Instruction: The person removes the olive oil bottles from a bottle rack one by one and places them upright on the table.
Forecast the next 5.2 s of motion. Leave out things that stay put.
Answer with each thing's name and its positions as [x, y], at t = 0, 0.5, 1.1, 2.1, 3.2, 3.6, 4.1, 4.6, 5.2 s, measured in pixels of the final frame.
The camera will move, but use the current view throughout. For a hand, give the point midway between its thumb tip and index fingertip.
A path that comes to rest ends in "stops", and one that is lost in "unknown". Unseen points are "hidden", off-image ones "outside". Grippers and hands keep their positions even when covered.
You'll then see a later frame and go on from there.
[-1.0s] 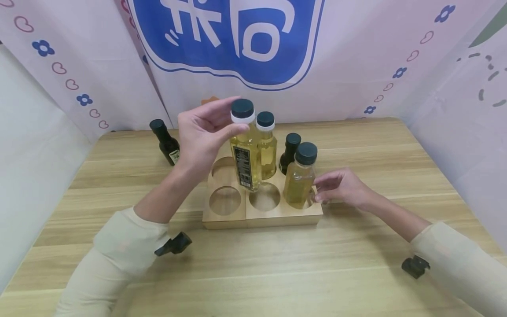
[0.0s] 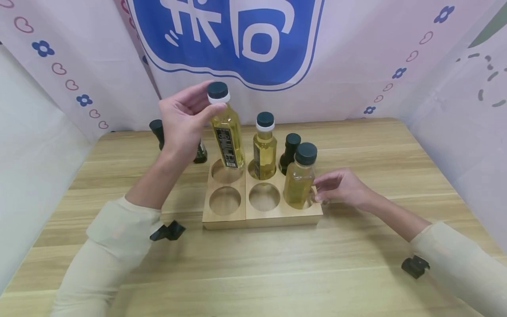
yellow oil bottle with white collar and black label: [227, 129] [223, 123] [218, 117] [217, 121] [219, 126] stops
left hand: [215, 94] [209, 89] [203, 84] [205, 91] [207, 99] [207, 99] [206, 98] [204, 90] [216, 97]

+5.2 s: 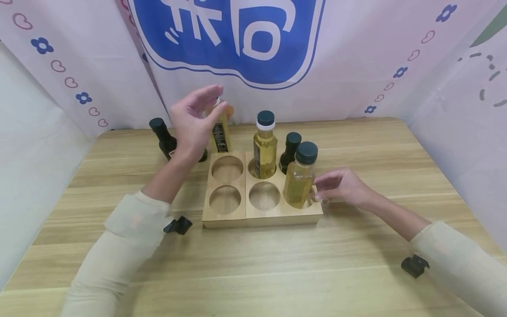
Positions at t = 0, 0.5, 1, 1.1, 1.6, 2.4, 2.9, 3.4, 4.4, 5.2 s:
left hand: [216, 95] [235, 111] [248, 121] [251, 121] [260, 119] [262, 120] [262, 120] [261, 119] stops

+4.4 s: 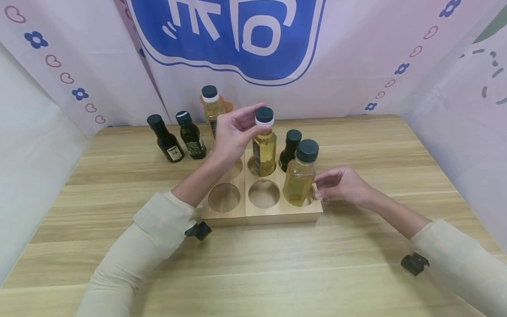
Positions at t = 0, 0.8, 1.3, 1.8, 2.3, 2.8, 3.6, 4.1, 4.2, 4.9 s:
yellow oil bottle with white collar and black label: [265, 144] [263, 143] [262, 141] [262, 139] [261, 137] [259, 135] [257, 128] [256, 120] [256, 119] [252, 110]
left hand: [260, 116] [259, 114] [258, 111] [257, 108] [255, 103] [252, 100] [250, 90] [249, 79] [249, 79] [242, 70]

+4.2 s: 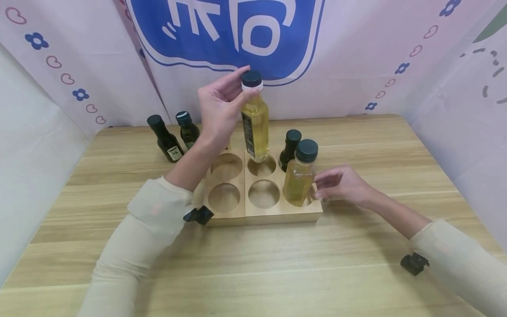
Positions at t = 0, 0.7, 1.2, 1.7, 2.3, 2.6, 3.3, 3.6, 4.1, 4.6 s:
yellow oil bottle with white collar and black label: [255, 119] [251, 111] [248, 108] [250, 114] [251, 118] stops
left hand: [248, 79] [242, 70] [239, 70] [243, 78] [246, 86] [246, 88] [242, 88] [242, 88] [241, 91] [230, 118]

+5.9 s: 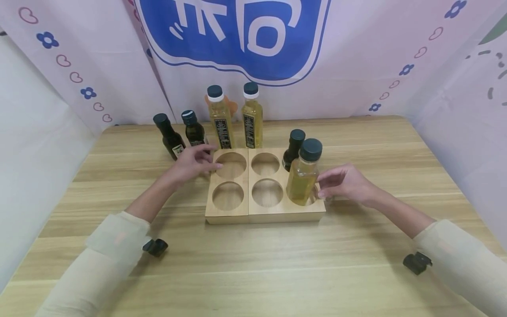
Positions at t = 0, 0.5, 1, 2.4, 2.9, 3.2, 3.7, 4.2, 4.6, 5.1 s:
right hand: [311, 188] [310, 188] [310, 189] [320, 147] [322, 142] [312, 152] [307, 155] [302, 154] [301, 153] [309, 140]

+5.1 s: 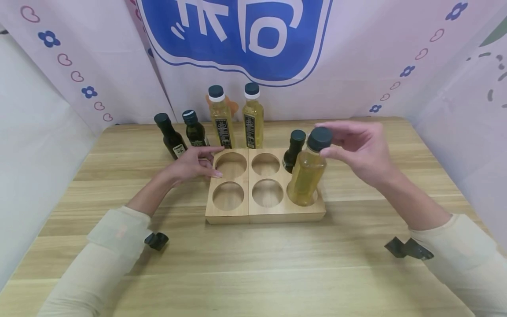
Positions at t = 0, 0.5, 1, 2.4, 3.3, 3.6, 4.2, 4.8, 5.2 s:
yellow oil bottle with wide dark green cap: [309, 168] [317, 159] [327, 149] [348, 135] [339, 134] [339, 133] [332, 131] [324, 126] [318, 121]
right hand: [310, 141] [321, 126] [336, 112] [356, 98] [346, 100] [346, 99] [336, 99] [326, 95] [318, 92]

